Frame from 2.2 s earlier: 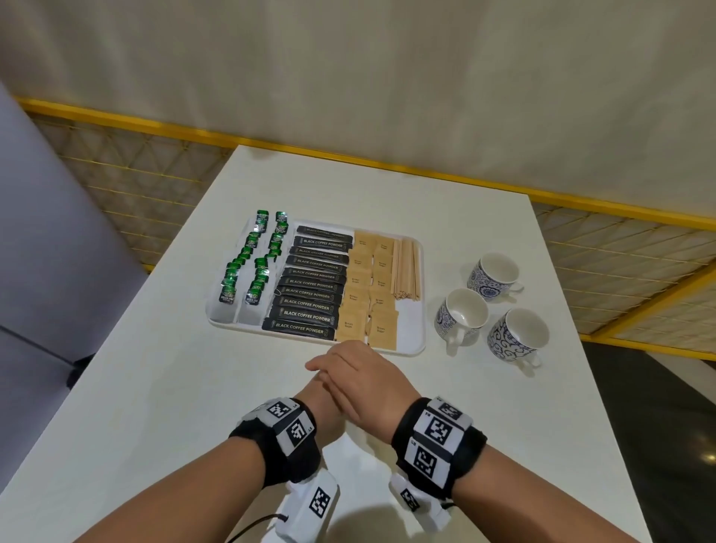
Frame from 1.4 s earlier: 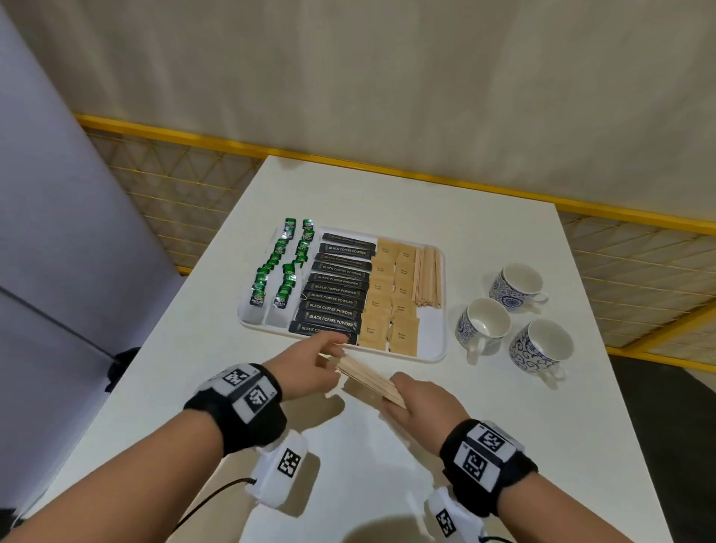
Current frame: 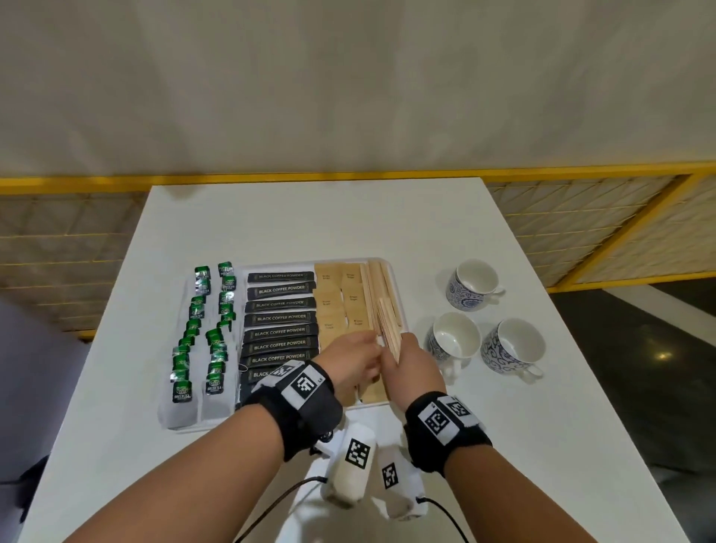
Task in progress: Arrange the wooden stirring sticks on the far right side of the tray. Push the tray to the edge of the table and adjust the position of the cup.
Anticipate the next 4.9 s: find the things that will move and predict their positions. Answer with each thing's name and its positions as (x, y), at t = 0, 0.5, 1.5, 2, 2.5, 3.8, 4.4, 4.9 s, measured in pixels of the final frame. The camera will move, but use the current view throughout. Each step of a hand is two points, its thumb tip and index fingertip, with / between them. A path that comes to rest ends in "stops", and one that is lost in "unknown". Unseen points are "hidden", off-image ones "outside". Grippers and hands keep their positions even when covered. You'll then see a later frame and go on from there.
bundle of wooden stirring sticks: (390, 331) (389, 333) (394, 347) (396, 348) (396, 347) (394, 353) (392, 351) (390, 349)
left hand: (380, 353)/(387, 336) (379, 356)/(402, 351) (378, 339)/(392, 330) (372, 323)/(376, 326) (364, 321)/(377, 322) (168, 503)/(168, 482) (152, 440)/(162, 422) (157, 422)/(166, 423)
right hand: (385, 345)/(396, 340) (386, 347)/(400, 332) (410, 391)/(408, 375) (413, 386)/(415, 363) (412, 391)/(414, 365) (447, 421)/(437, 410) (423, 386)/(414, 374) (419, 386)/(412, 376)

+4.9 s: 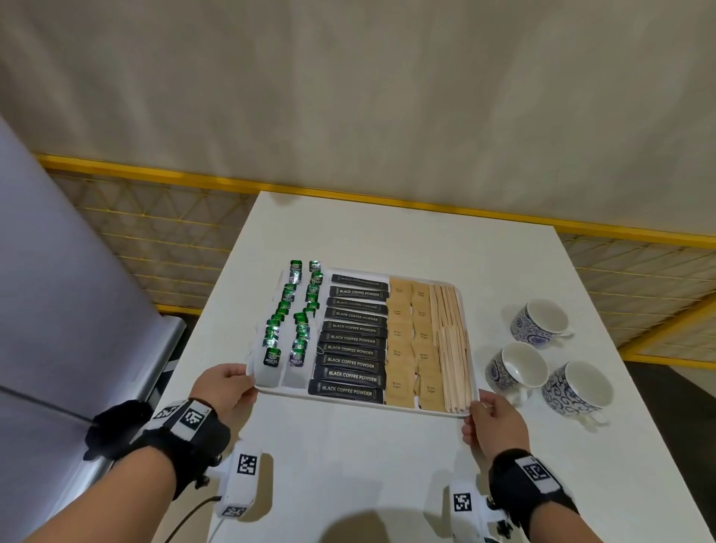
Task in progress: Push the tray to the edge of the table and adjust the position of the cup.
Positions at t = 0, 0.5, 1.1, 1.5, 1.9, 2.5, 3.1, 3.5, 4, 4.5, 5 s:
bundle of wooden stirring sticks: (454, 366) (440, 345) (443, 277) (435, 264) stops
white tray of coffee and sugar packets: (364, 337) (353, 319) (367, 257) (363, 247) stops
blue-patterned white cup: (518, 371) (518, 371) (518, 371) (518, 371) (518, 371) (518, 371) (518, 371) (518, 371) (518, 371) (517, 359) (499, 317)
left hand: (249, 383)/(258, 385) (236, 367)/(251, 349) (271, 288)/(285, 277) (274, 280)/(284, 269) (274, 276)/(281, 265) (274, 297)/(279, 292) (406, 389)/(406, 390) (506, 418)/(506, 418) (529, 405)/(536, 410) (516, 380)/(524, 393) (499, 338)/(509, 344)
right hand: (478, 407)/(471, 397) (465, 383)/(458, 371) (463, 304)/(453, 297) (455, 288)/(451, 283) (455, 287)/(452, 284) (441, 319)/(440, 308) (493, 436)/(479, 434) (594, 471)/(586, 472) (634, 394)/(621, 384) (580, 326)/(571, 323) (563, 325)/(564, 335)

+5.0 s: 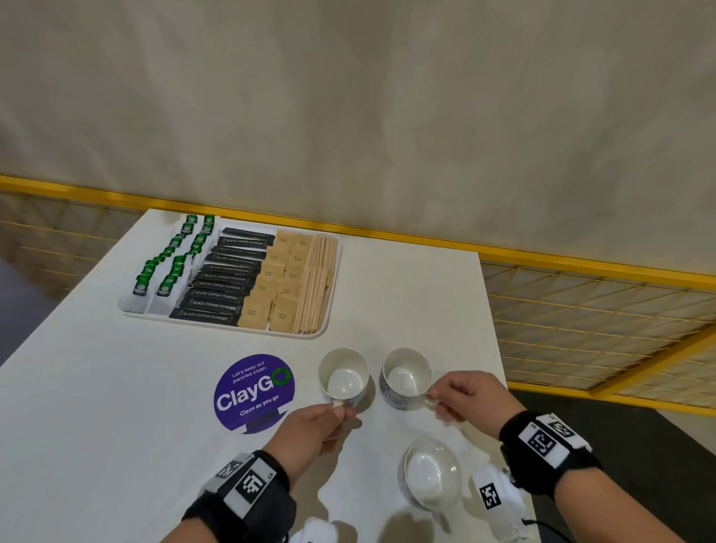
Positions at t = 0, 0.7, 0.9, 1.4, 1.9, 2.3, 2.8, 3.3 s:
blue-patterned white cup: (405, 378) (369, 279) (360, 261) (352, 250) (326, 235) stops
blue-patterned white cup: (343, 378) (315, 347) (317, 343) (318, 334) (324, 332) (326, 326) (346, 286) (346, 284)
left hand: (341, 405)/(356, 412) (312, 374)/(328, 382) (313, 371)/(328, 381) (314, 367)/(327, 374) (328, 367)/(340, 374) (342, 360)/(328, 382) (276, 377)/(282, 370) (274, 388)/(279, 379)
right hand: (432, 390)/(432, 403) (392, 284)/(388, 299) (384, 272)/(376, 284) (375, 258)/(369, 269) (329, 316)/(342, 301) (312, 347)/(330, 304) (337, 300)/(346, 263) (343, 274)/(358, 243)

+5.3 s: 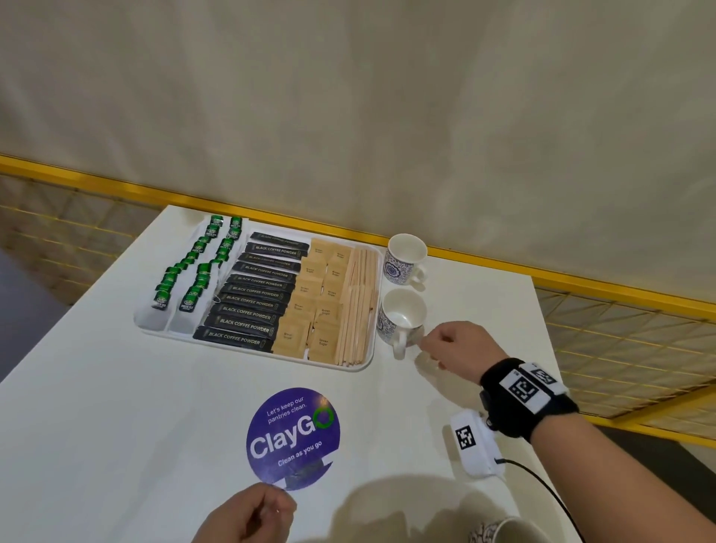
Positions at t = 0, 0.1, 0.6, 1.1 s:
blue-patterned white cup: (402, 317) (402, 317) (401, 307) (403, 291)
left hand: (289, 511)/(293, 527) (283, 524)/(292, 538) (266, 541)/(279, 537) (262, 542)/outside
right hand: (416, 339)/(436, 356) (394, 347)/(435, 366) (413, 328)/(428, 344) (416, 305)/(421, 320)

